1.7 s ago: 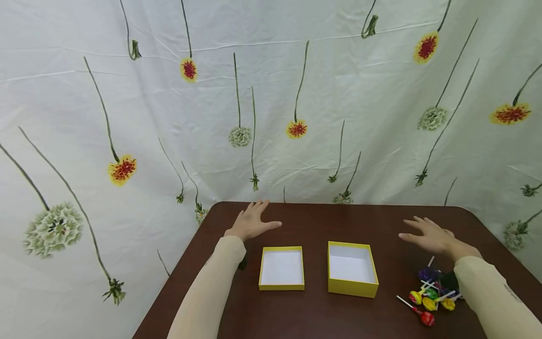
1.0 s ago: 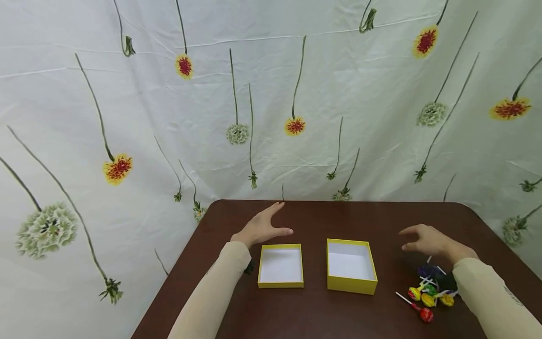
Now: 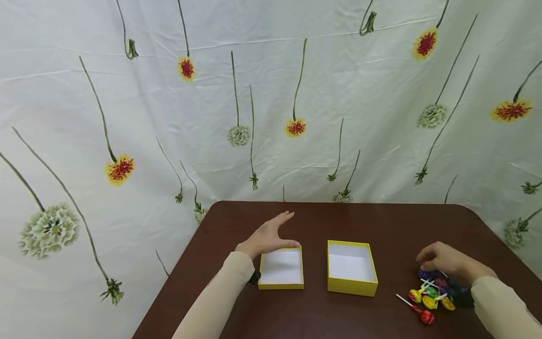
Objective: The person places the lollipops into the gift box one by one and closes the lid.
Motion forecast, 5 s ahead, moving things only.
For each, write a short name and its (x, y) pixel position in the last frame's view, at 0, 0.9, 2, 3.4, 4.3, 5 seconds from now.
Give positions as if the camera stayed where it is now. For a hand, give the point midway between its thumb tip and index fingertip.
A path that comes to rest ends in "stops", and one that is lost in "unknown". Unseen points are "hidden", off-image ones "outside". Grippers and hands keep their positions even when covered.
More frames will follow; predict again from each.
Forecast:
purple lollipop: (424, 274) (424, 276) (422, 276) (419, 267) (405, 256) (393, 254)
left hand: (287, 228) (297, 242) (318, 257) (321, 264) stops
right hand: (407, 264) (412, 271) (408, 273) (405, 265) (391, 255) (380, 254)

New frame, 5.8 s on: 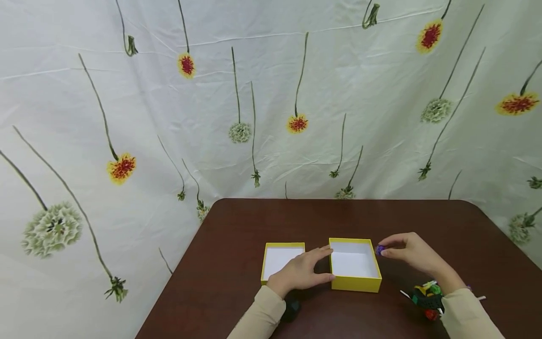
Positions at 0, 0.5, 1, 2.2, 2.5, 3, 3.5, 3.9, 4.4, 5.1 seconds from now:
purple lollipop: (381, 250) (369, 251) (361, 252) (341, 258) (340, 258) (338, 262) (337, 266) stops
right hand: (366, 250) (355, 251) (348, 253) (330, 257) (328, 258) (326, 263) (326, 268) stops

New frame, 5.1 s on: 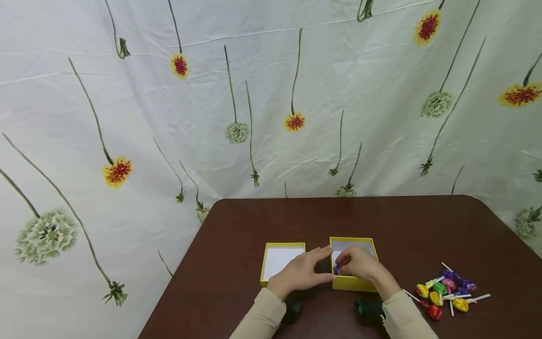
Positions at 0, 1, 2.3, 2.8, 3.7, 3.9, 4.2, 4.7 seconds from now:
purple lollipop: (447, 275) (447, 275) (447, 275) (440, 271) (430, 271) (431, 269) (431, 262) (432, 256)
right hand: (325, 268) (366, 239) unknown

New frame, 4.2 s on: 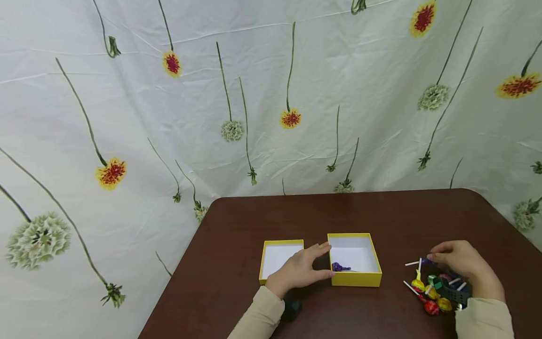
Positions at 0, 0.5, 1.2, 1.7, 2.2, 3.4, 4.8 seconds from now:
purple lollipop: (429, 258) (429, 251) (422, 235) (414, 231) (401, 225) (378, 226) (336, 248)
right hand: (416, 254) (417, 244) (411, 230) (400, 222) (387, 218) (362, 221) (323, 248)

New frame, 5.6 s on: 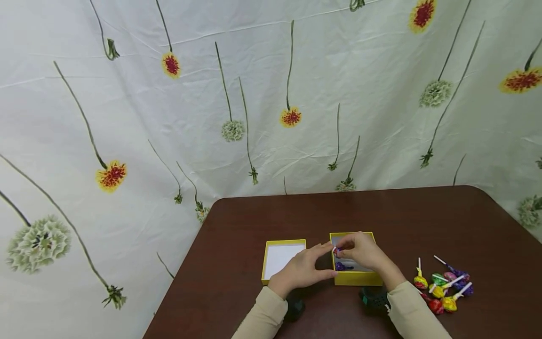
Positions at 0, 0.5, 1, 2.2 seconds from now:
purple lollipop: (339, 252) (338, 259) (339, 264) (339, 266)
right hand: (325, 252) (324, 260) (325, 265) (341, 243)

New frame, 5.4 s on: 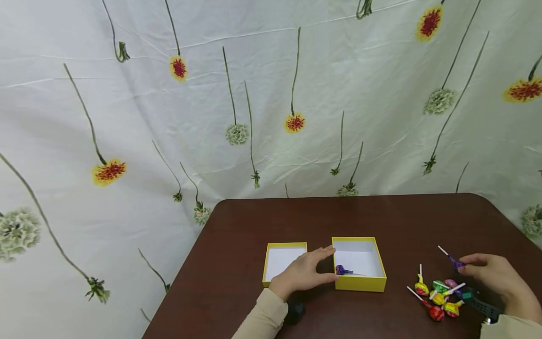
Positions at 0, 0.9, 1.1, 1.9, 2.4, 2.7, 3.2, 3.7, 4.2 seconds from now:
purple lollipop: (458, 265) (448, 242) (446, 236) (428, 225) (406, 219) (399, 219) (389, 220) (378, 223) (369, 226)
right hand: (446, 266) (436, 238) (432, 234) (412, 221) (392, 215) (385, 217) (374, 217) (362, 222) (353, 224)

